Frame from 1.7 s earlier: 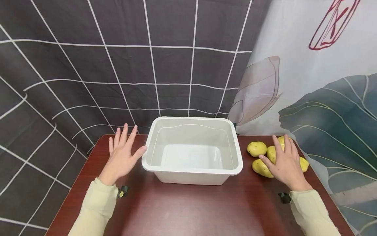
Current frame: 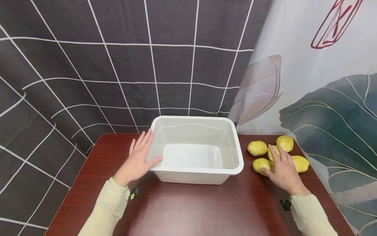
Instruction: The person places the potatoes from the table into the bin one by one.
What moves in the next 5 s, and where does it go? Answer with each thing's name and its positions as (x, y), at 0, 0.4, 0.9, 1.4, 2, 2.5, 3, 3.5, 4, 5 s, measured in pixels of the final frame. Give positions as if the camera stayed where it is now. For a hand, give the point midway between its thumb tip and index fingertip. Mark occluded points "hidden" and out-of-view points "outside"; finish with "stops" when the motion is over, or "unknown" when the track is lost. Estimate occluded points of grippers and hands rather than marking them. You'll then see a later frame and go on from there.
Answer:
yellow potato: (262, 167) (262, 167) (262, 167) (262, 167) (262, 167) (262, 166) (262, 164) (261, 162) (261, 158) (260, 151)
right hand: (269, 158) (269, 161) (269, 163) (267, 167) (268, 169) (268, 168) (267, 166) (267, 163) (267, 161) (266, 154)

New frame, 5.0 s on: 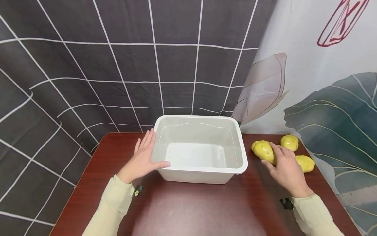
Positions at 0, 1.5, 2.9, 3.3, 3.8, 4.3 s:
yellow potato: (265, 151) (261, 141) (247, 140) (242, 140) (236, 140) (231, 141)
right hand: (271, 154) (269, 145) (252, 143) (248, 142) (241, 142) (235, 143)

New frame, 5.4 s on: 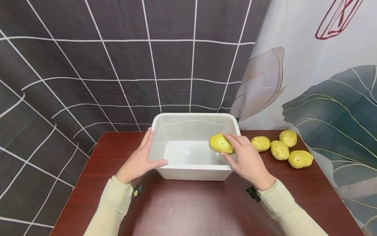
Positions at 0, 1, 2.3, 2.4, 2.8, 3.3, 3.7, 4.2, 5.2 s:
yellow potato: (221, 144) (186, 159) stops
right hand: (226, 145) (230, 145) (250, 142) (251, 141) (255, 142) (260, 139) (261, 140) (263, 142) (263, 144)

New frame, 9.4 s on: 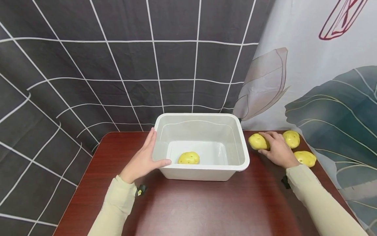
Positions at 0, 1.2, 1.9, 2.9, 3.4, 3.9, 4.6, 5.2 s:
yellow potato: (258, 142) (257, 140) (259, 139) (260, 137) (258, 136) (258, 135) (256, 135) (252, 136)

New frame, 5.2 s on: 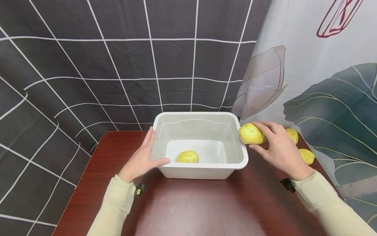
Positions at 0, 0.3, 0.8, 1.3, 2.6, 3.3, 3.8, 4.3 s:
yellow potato: (251, 134) (250, 135) (244, 135) (240, 137) (229, 141) (225, 143) (221, 144) (219, 146)
right hand: (256, 136) (254, 137) (250, 137) (246, 138) (233, 143) (227, 144) (224, 145) (222, 147)

